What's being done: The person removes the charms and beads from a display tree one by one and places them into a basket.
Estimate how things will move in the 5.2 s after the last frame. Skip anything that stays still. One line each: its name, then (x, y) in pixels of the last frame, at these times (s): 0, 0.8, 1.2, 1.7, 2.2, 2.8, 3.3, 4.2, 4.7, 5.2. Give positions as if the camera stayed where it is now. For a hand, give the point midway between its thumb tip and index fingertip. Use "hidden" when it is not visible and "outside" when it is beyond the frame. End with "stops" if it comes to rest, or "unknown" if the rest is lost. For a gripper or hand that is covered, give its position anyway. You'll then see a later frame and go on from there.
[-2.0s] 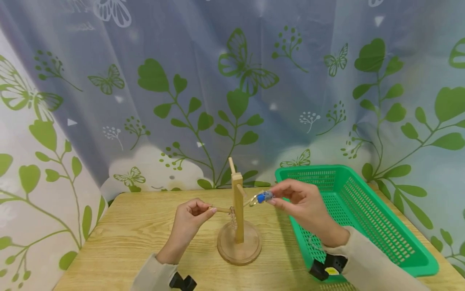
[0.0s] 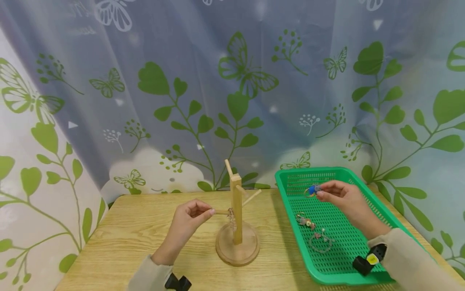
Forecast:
blue charm keychain with gold ring: (312, 190) (325, 191) (320, 197) (311, 206) (308, 213) (304, 221) (305, 227) stops
wooden display tree: (237, 220) (237, 220) (237, 220) (237, 220) (237, 220) (237, 220) (238, 219) (231, 217) (227, 217) (226, 217)
left hand: (214, 206) (202, 181) (203, 170) (214, 161) (223, 157) (229, 158) (231, 162) (219, 164) (212, 165) (209, 166)
right hand: (313, 190) (324, 189) (320, 195) (311, 203) (308, 208) (305, 215) (303, 219) (304, 215) (305, 200) (302, 196)

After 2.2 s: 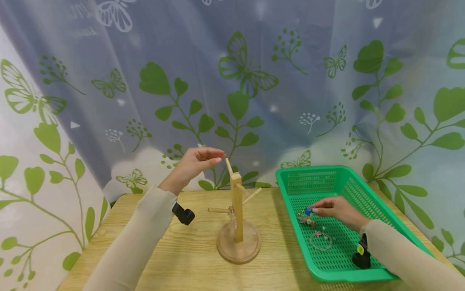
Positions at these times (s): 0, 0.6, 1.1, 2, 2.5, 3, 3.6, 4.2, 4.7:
blue charm keychain with gold ring: (308, 211) (304, 219) (305, 225) stops
wooden display tree: (238, 218) (238, 218) (238, 217) (232, 216) (228, 216) (226, 215) (223, 215) (220, 216) (218, 216)
left hand: (224, 156) (229, 157) (231, 161) (220, 163) (212, 164) (209, 165) (203, 166) (197, 168) (195, 170)
right hand: (308, 206) (305, 213) (304, 217) (304, 213) (305, 199) (302, 194) (285, 197) (260, 208) (248, 215)

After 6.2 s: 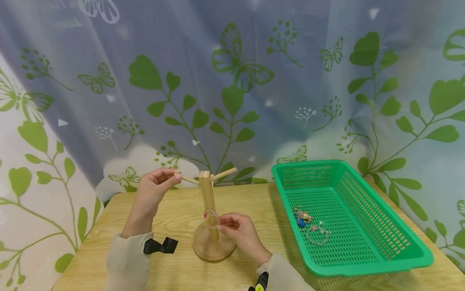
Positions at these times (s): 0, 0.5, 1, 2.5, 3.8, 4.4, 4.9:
clear pink bead bracelet: (211, 218) (211, 217) (211, 217) (208, 223) (228, 230) (250, 239) (266, 243)
right hand: (219, 219) (217, 220) (218, 217) (212, 211) (233, 216) (253, 225) (268, 228)

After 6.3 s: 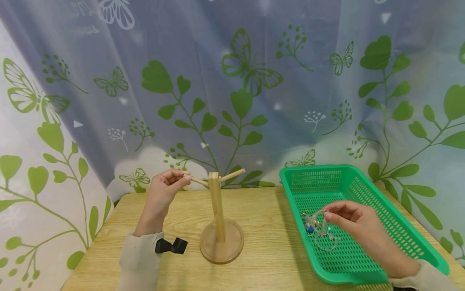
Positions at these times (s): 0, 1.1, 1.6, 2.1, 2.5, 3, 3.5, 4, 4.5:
clear pink bead bracelet: (318, 223) (337, 196) (332, 193) (328, 192) (326, 192) (323, 205) (316, 217) stops
right hand: (319, 209) (336, 187) (330, 183) (326, 182) (324, 184) (321, 197) (321, 199) (321, 194) (321, 188)

